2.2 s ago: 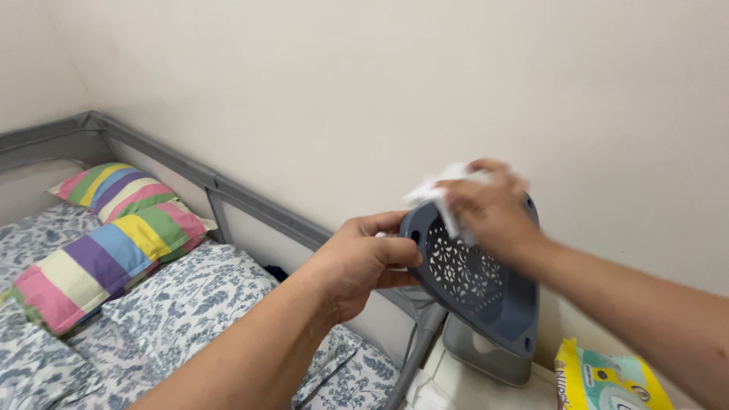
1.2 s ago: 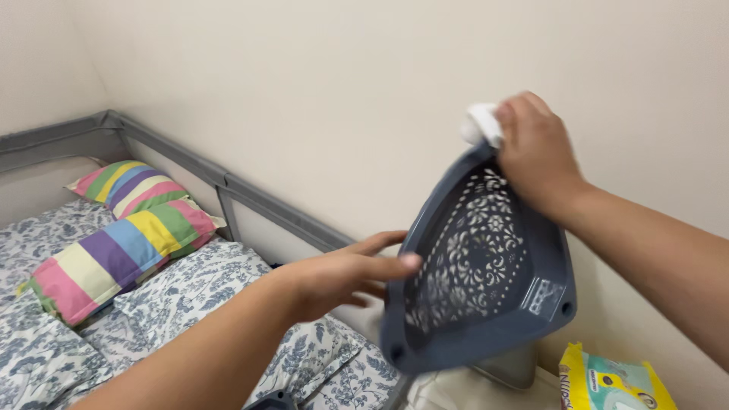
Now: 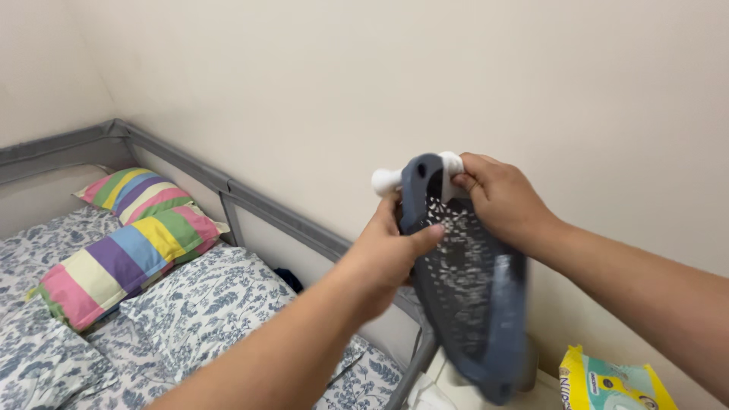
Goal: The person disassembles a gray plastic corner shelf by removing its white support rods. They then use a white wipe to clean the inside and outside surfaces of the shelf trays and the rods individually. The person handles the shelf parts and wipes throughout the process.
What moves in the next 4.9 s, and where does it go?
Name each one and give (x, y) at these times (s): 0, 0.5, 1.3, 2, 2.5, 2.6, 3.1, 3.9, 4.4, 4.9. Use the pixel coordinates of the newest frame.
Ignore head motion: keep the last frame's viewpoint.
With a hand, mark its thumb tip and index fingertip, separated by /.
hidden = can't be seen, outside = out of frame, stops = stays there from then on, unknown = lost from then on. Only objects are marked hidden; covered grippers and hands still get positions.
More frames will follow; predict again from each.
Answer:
gray triangular shelf tray: (465, 273) (480, 256) (479, 231) (436, 240) (454, 254) (454, 246) (460, 240) (459, 245) (394, 208) (444, 262)
white wipe: (450, 171) (393, 200) (485, 149) (526, 161) (525, 154) (540, 141) (412, 208) (475, 163) (421, 288) (507, 184)
left hand: (443, 224)/(424, 196) (432, 225)/(358, 155) (430, 224)/(413, 169) (383, 215)/(386, 151) (398, 228)/(384, 180) (393, 201)/(384, 193) (371, 175)/(374, 185) (400, 168)/(391, 179) (337, 165)/(317, 175) (360, 204)/(329, 236)
right hand: (456, 174)/(450, 172) (425, 195)/(399, 186) (494, 136)/(488, 161) (532, 152)/(530, 165) (534, 147)/(528, 167) (553, 133)/(555, 143) (406, 267)/(389, 246) (444, 204)/(463, 157) (418, 309)/(437, 315) (501, 196)/(486, 189)

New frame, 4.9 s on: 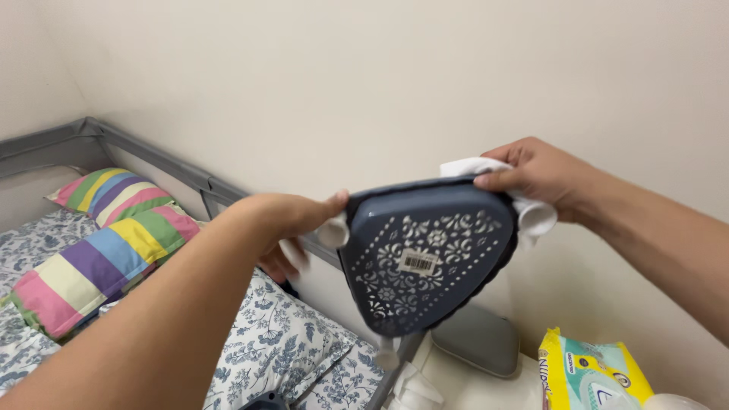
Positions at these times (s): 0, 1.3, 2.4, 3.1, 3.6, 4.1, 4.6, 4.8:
gray triangular shelf tray: (424, 253) (417, 246) (421, 227) (424, 234) (433, 213) (438, 220) (420, 205) (429, 209)
white wipe: (484, 173) (426, 175) (462, 195) (405, 145) (511, 182) (456, 161) (486, 185) (524, 177)
left hand: (338, 198)/(309, 232) (343, 171)/(370, 198) (345, 196)/(372, 215) (350, 151)/(379, 178) (343, 139)/(371, 167) (335, 159)/(373, 175) (307, 181)/(355, 189) (314, 214)/(356, 216)
right hand: (478, 185)/(464, 179) (432, 176)/(417, 156) (467, 179)/(467, 177) (416, 184)/(404, 171) (519, 186)/(511, 172) (458, 191)/(437, 155) (478, 195)/(488, 165) (537, 153)/(507, 155)

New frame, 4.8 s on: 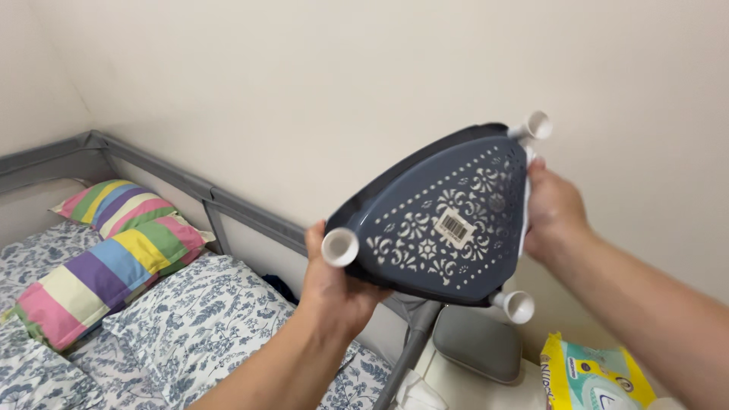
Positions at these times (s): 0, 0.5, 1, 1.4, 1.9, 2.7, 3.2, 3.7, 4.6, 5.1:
gray triangular shelf tray: (435, 219) (462, 265) (438, 253) (435, 247) (424, 251) (470, 223) (450, 242) (464, 253) (429, 230) (489, 263)
white wipe: (529, 188) (432, 168) (447, 174) (454, 173) (479, 192) (505, 252) (505, 193) (433, 203) (422, 249) (457, 164)
left hand: (323, 223)/(364, 226) (408, 153)/(426, 195) (364, 166)/(394, 195) (366, 163)/(393, 192) (339, 167)/(363, 194) (375, 220)/(390, 206) (389, 220)/(420, 236) (399, 205)/(420, 216) (365, 192)/(394, 209) (432, 190)/(453, 206)
right hand: (541, 165)/(512, 166) (452, 165)/(441, 167) (459, 195)/(454, 187) (459, 195)/(459, 194) (500, 211)/(499, 213) (537, 193)/(502, 204) (507, 207)/(498, 210) (432, 224)/(425, 195) (443, 259)/(418, 258) (454, 190)/(446, 176)

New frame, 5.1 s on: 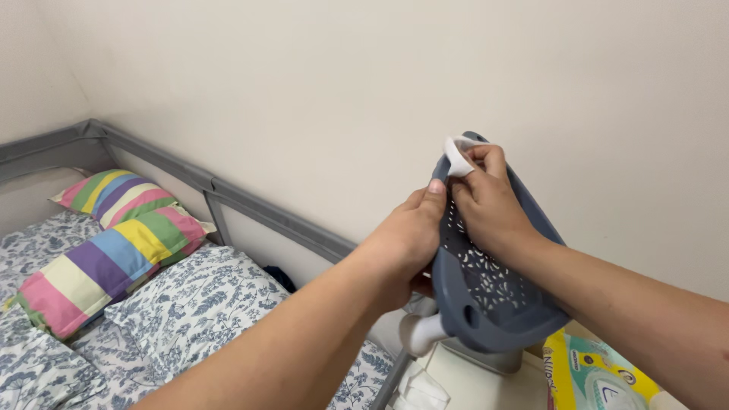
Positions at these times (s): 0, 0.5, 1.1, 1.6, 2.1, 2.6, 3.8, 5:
gray triangular shelf tray: (492, 256) (496, 264) (492, 255) (465, 242) (432, 211) (407, 194) (487, 259) (432, 223)
white wipe: (459, 156) (459, 165) (448, 179) (458, 171) (388, 251) (412, 245) (459, 129) (516, 241)
left hand: (435, 183)/(455, 199) (439, 192)/(454, 205) (417, 193)/(448, 210) (391, 188)/(432, 221) (377, 188)/(387, 183) (362, 177)/(358, 164) (440, 240)/(437, 199) (417, 233)/(374, 209)
right hand: (456, 182)/(448, 168) (458, 187)/(459, 155) (443, 180)/(435, 179) (458, 176)/(444, 171) (408, 271)/(386, 262) (421, 280)/(414, 279) (484, 120)/(475, 146) (491, 234)/(482, 228)

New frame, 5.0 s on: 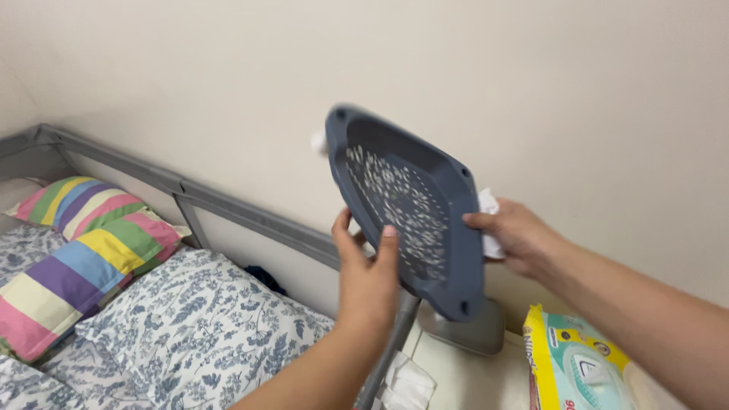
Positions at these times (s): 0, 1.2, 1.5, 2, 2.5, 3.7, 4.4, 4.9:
gray triangular shelf tray: (404, 211) (442, 350) (436, 355) (426, 348) stops
white wipe: (490, 222) (464, 304) (463, 261) (299, 312) outside outside (263, 352) (361, 245)
bunch of white support rods: hidden outside outside outside outside outside (205, 343) (244, 282)
left hand: (388, 223)/(343, 201) (378, 359)/(369, 345) (363, 365)/(356, 346) outside outside outside (221, 340)/(230, 337) (255, 271)/(269, 275)
right hand: (465, 217)/(457, 211) (489, 323)/(473, 308) (471, 275)/(466, 257) (299, 301)/(313, 323) (290, 395)/(288, 399) outside (266, 334)/(238, 335) (391, 208)/(377, 211)

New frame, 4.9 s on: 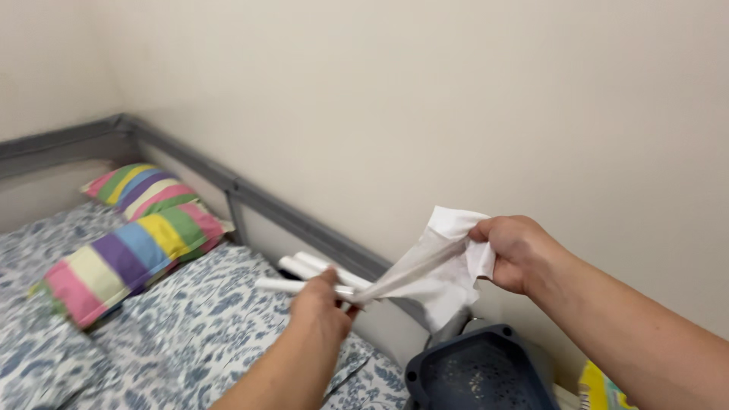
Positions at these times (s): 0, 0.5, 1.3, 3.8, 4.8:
white wipe: (439, 264) (502, 236) (543, 238) (539, 256) (515, 284)
bunch of white support rods: (319, 281) (418, 263) (506, 266) (549, 307) hidden
left hand: (332, 272)/(341, 279) (422, 253)/(423, 258) (530, 266)/(532, 269) outside (533, 339)/(524, 343)
right hand: (476, 232)/(458, 233) (533, 209)/(504, 215) (548, 236)/(556, 221) (529, 246)/(527, 259) (513, 267)/(519, 263)

